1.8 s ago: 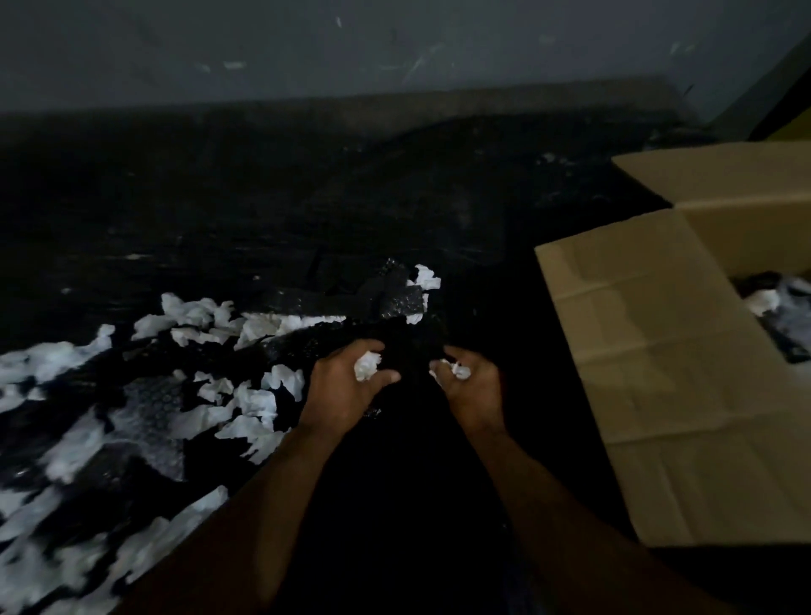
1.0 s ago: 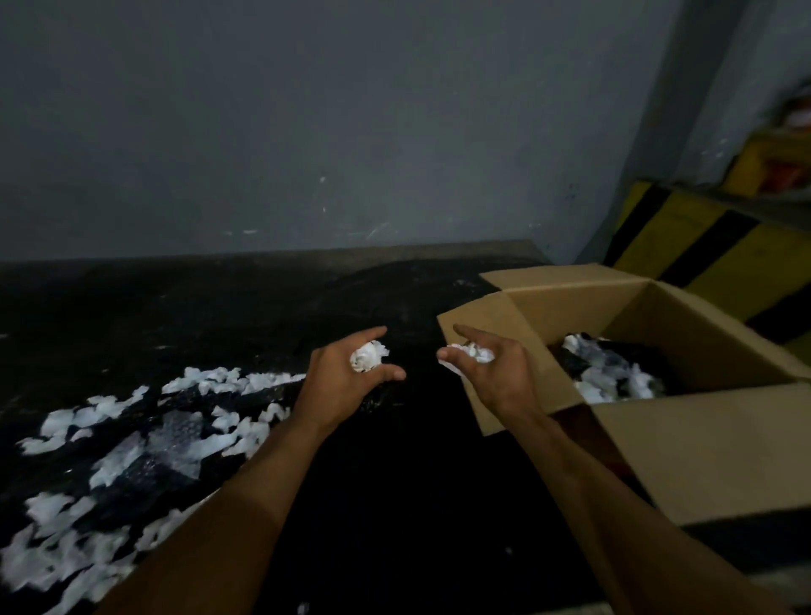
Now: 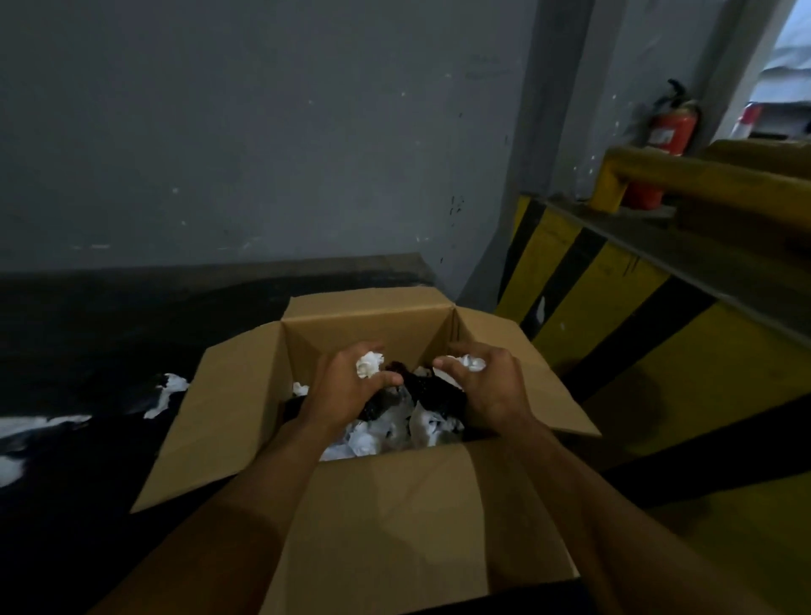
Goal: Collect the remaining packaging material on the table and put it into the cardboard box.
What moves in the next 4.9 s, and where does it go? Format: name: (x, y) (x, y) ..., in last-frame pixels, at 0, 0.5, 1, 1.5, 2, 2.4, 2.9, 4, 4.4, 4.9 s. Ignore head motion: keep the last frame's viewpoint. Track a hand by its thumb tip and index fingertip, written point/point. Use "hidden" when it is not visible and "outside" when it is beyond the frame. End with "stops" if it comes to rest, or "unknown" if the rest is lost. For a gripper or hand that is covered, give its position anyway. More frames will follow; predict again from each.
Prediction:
bunch of white paper and bubble wrap: (38, 424) (38, 424) (38, 424) (38, 424) (38, 424) (38, 424) (38, 424) (38, 424) (68, 418) (100, 435)
white paper with black plastic strip: outside outside outside outside outside outside outside outside (125, 389) (141, 404)
left hand: (403, 377)/(384, 347) (369, 370)/(384, 349) (339, 350)/(329, 337) (153, 384)/(129, 354) outside outside outside outside outside/(11, 412) (74, 419)/(73, 405)
right hand: (436, 357)/(444, 355) (450, 380)/(432, 348) (398, 342)/(401, 329) (226, 361)/(250, 343) outside outside outside outside (102, 392)/(118, 377) (111, 405)/(141, 393)

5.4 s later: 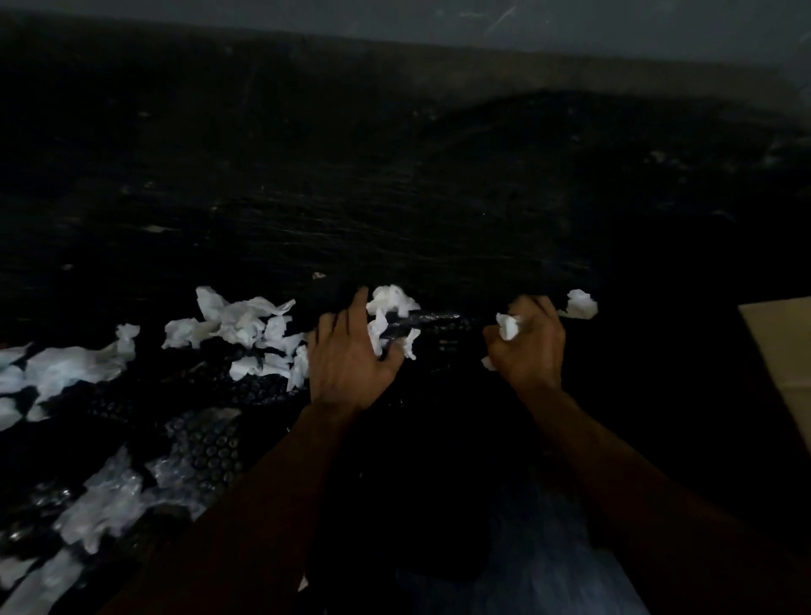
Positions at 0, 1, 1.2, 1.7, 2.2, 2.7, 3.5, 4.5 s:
bunch of white paper and bubble wrap: (392, 317) (397, 314) (394, 288) (474, 267) hidden hidden outside outside
white paper with black plastic strip: (508, 327) (518, 343) (530, 320) (810, 265) hidden hidden outside outside
left hand: (398, 340)/(362, 297) (402, 328)/(394, 292) (437, 309)/(405, 282) (634, 380)/(505, 209) unknown
right hand: (494, 327)/(506, 324) (501, 341)/(511, 314) (499, 314)/(517, 289) (750, 261)/(786, 176) unknown

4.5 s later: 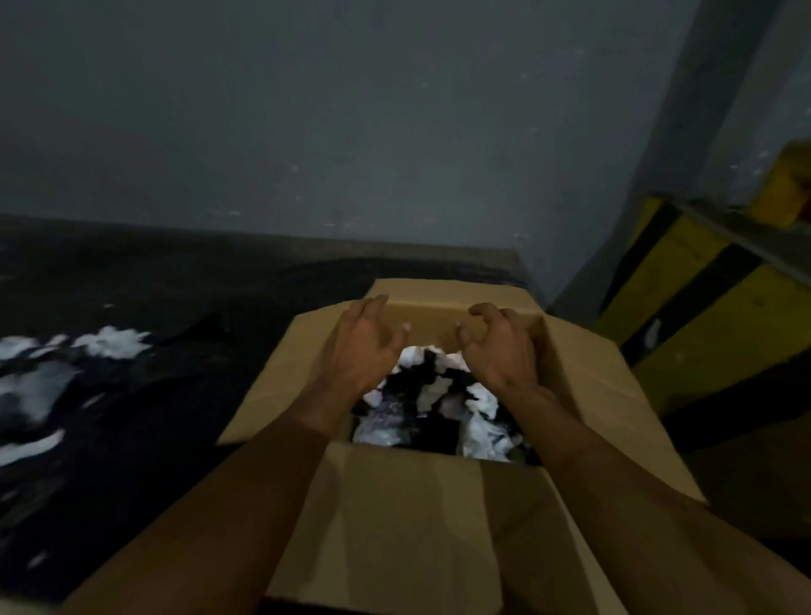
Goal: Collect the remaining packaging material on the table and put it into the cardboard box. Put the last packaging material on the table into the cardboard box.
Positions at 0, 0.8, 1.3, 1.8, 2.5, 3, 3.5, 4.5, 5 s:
bunch of white paper scraps: outside outside outside outside outside outside outside outside (115, 295)
clear and black bubble wrap bunch: (35, 391) (35, 391) (35, 391) (35, 391) (7, 444) (17, 459) (24, 466) (25, 328) (52, 318)
left hand: (405, 321)/(382, 292) outside outside outside outside outside outside outside outside/(33, 245)
right hand: (461, 322)/(470, 308) outside outside outside outside outside outside outside outside

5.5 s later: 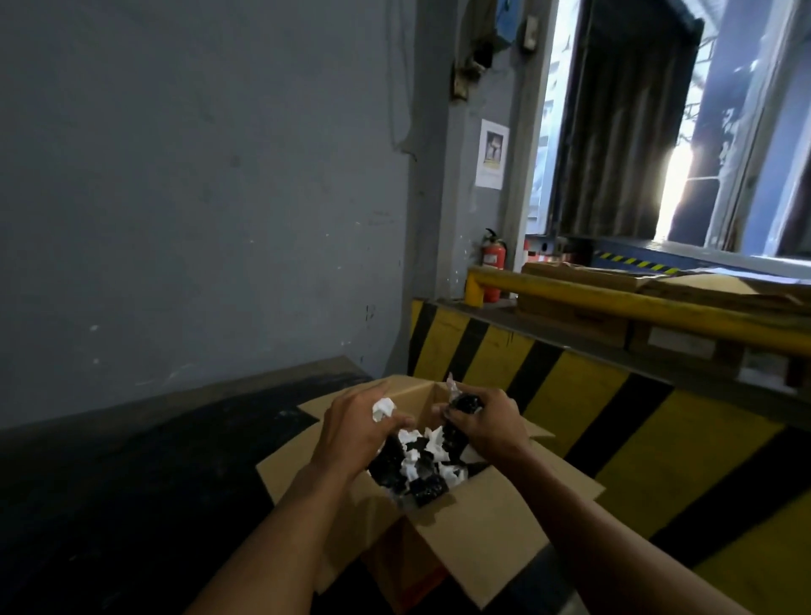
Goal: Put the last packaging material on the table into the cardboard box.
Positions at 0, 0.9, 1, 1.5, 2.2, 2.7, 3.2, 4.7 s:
bunch of white paper scraps: (383, 410) (382, 436) (383, 448) (364, 453) (364, 453) hidden hidden hidden
clear and black bubble wrap bunch: (463, 402) (429, 419) (434, 462) stops
left hand: (416, 415)/(385, 378) (430, 416)/(413, 423) (434, 416)/(421, 423) (399, 431)/(382, 402) (234, 503)/(186, 496) outside outside outside
right hand: (436, 411)/(441, 396) (425, 409)/(423, 413) (429, 405)/(423, 417) (429, 400)/(426, 411) (275, 462)/(277, 469) outside outside outside

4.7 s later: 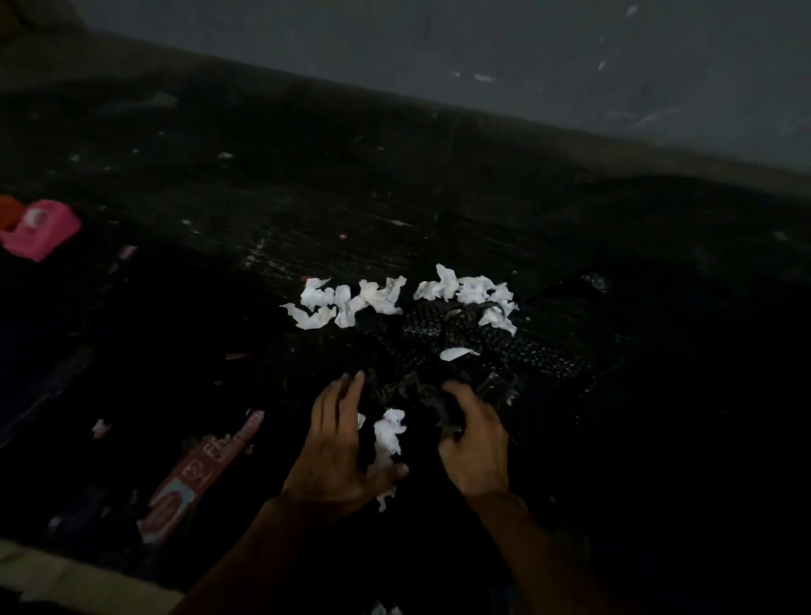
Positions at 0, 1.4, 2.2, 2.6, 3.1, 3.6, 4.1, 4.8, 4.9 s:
crumpled black bubble wrap: (416, 399) (501, 404) (525, 378) (689, 323) hidden hidden hidden outside outside
left hand: (407, 460)/(365, 377) (405, 423)/(402, 390) (433, 392)/(427, 382) (503, 283)/(488, 270) outside unknown
right hand: (450, 436)/(440, 395) (519, 409)/(533, 391) (523, 380)/(522, 364) (620, 280)/(640, 309) outside unknown

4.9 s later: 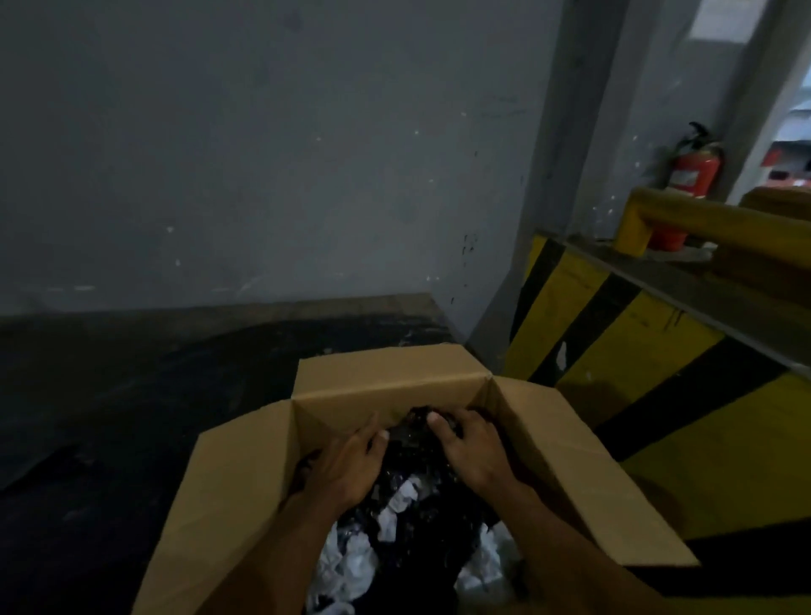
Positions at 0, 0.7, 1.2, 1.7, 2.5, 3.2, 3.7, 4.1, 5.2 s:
crumpled black bubble wrap: (416, 457) (457, 512) (457, 512) (457, 512) hidden hidden hidden hidden hidden
left hand: (385, 427)/(379, 406) (348, 469)/(352, 447) (214, 486)/(205, 442) outside outside outside outside outside outside
right hand: (430, 409)/(434, 412) (454, 438)/(440, 419) (322, 437)/(315, 413) outside outside outside outside outside outside

